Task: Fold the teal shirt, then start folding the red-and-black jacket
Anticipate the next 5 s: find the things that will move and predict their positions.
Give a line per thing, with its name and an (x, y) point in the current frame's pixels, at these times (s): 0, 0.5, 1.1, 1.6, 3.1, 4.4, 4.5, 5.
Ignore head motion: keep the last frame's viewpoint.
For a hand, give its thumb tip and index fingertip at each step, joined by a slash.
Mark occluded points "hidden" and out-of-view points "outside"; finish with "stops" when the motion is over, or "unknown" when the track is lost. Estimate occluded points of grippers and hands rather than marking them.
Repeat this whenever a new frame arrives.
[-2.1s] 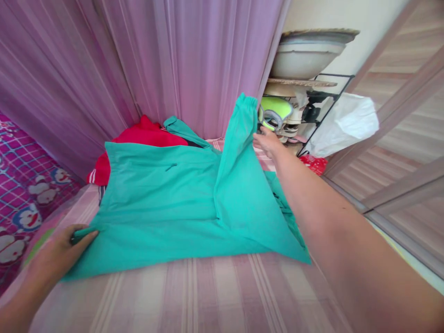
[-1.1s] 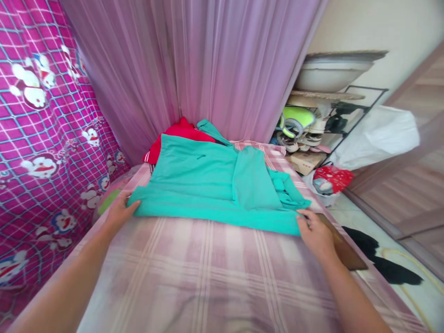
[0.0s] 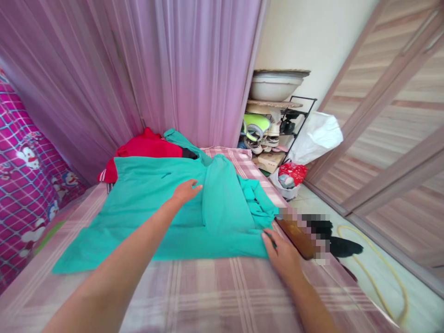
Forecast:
left hand: (202, 186)/(198, 183) (215, 159)/(212, 159) (210, 202)/(213, 193) (212, 245)/(216, 228) (188, 157)/(180, 149) (138, 247)/(138, 228) (137, 247)/(135, 226) (118, 243)/(116, 228)
right hand: (264, 235)/(261, 231) (262, 239)/(261, 238) (266, 230)/(265, 227) (250, 222)/(250, 212) (243, 239)/(241, 225) (204, 234)/(204, 218) (206, 236)/(206, 220) (238, 230)/(238, 217)

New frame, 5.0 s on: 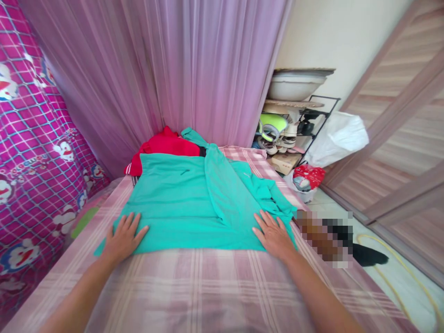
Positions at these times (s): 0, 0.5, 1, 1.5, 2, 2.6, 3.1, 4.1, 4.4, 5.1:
left hand: (144, 227)/(141, 215) (146, 218)/(142, 210) (205, 153)/(199, 152) (194, 152)/(190, 147) (194, 156)/(199, 152) (186, 128)/(183, 125) (133, 211)/(146, 209) (177, 220)/(176, 206) (177, 220)/(175, 205) (172, 218)/(172, 207)
right hand: (254, 226)/(254, 213) (253, 228)/(252, 215) (251, 230)/(250, 216) (252, 230)/(251, 216) (252, 229)/(251, 217) (268, 219)/(266, 213) (276, 224)/(267, 223) (190, 218)/(195, 204) (242, 226)/(241, 213) (231, 251)/(227, 226)

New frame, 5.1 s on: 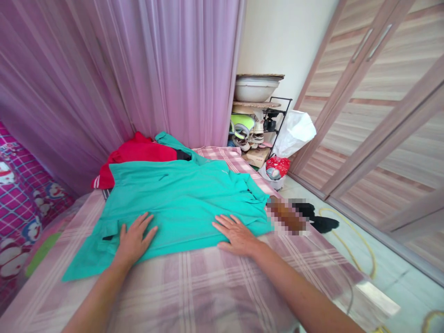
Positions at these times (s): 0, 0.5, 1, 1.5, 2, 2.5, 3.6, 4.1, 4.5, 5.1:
teal long-sleeved shirt: (179, 205) (183, 206) (189, 215) (189, 217) (188, 216) (188, 215) (188, 225) (187, 225) (190, 228) (195, 225)
left hand: (154, 228)/(153, 217) (114, 262)/(128, 248) (130, 257)/(134, 254) (157, 237)/(154, 221) (149, 219)/(147, 216) (134, 176)/(132, 170) (156, 211)/(159, 200) (157, 213)/(160, 203) (195, 192)/(181, 178) (140, 228)/(128, 213)
right hand: (217, 247)/(211, 224) (252, 227)/(239, 228) (243, 239)/(235, 235) (194, 222)/(193, 210) (211, 191)/(209, 193) (223, 168)/(226, 168) unknown

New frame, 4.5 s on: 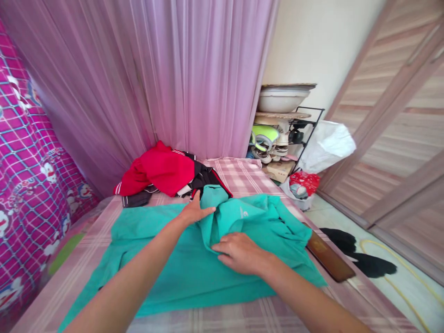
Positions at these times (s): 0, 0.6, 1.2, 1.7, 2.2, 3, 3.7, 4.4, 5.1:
teal long-sleeved shirt: (205, 252) (210, 249) (211, 250) (212, 246) (208, 248) (207, 246) (208, 249) (204, 249) (208, 248)
left hand: (212, 209)/(198, 191) (154, 248)/(143, 227) (174, 238)/(173, 231) (161, 221)/(155, 213) (127, 207)/(129, 198) (124, 205)/(117, 205) (196, 241)/(186, 221) (168, 220)/(161, 208) (172, 220)/(163, 210)
right hand: (222, 250)/(217, 252) (267, 225)/(258, 223) (267, 225)/(258, 221) (263, 227)/(258, 225) (266, 219)/(260, 215) (257, 205)/(256, 205) (235, 222)/(232, 212) (219, 209)/(222, 200) (204, 201)/(207, 190)

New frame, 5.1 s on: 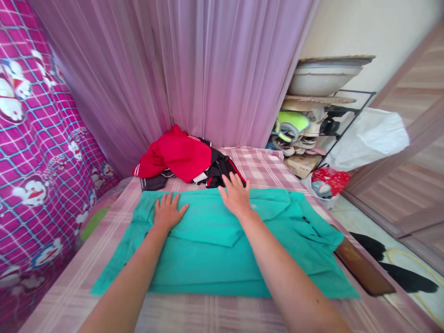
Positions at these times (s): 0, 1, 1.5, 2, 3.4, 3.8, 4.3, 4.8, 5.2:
teal long-sleeved shirt: (222, 236) (220, 234) (217, 238) (215, 237) (209, 231) (211, 230) (210, 229) (214, 231) (217, 232)
left hand: (187, 205)/(178, 194) (182, 201)/(176, 189) (165, 196)/(162, 197) (162, 191)/(154, 191) (222, 228)/(221, 229) (229, 245)/(226, 244) (222, 224)/(215, 205) (223, 225)/(215, 206) (229, 217)/(221, 204)
right hand: (222, 189)/(224, 179) (243, 216)/(245, 205) (278, 186)/(277, 185) (276, 194)/(280, 190) (268, 204)/(260, 198) (276, 202)/(269, 204) (232, 203)/(230, 192) (245, 185)/(246, 175) (240, 195)/(243, 186)

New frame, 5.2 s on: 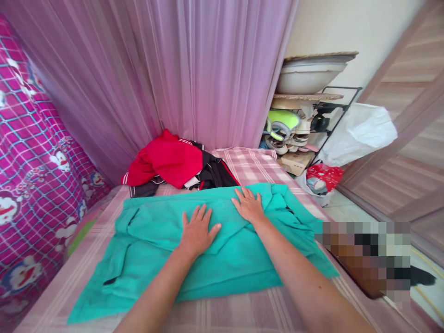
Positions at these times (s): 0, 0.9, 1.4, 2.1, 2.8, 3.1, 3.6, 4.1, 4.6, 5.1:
teal long-sleeved shirt: (210, 239) (223, 238) (221, 236) (213, 232) (214, 233) (208, 235) (206, 233) (215, 235) stops
left hand: (221, 223)/(214, 209) (163, 208)/(155, 198) (163, 208)/(155, 199) (168, 209)/(164, 201) (196, 250)/(191, 228) (195, 249)/(192, 227) (180, 256)/(182, 237) (172, 269)/(170, 247) (121, 253)/(119, 238) (114, 244)/(107, 259)
right hand: (233, 198)/(236, 189) (235, 198)/(237, 190) (215, 202)/(215, 193) (209, 228)/(210, 213) (257, 233)/(258, 220) (211, 251)/(211, 231) (250, 250)/(249, 232) (218, 241)/(218, 218) (206, 260)/(205, 239) (207, 259)/(205, 240)

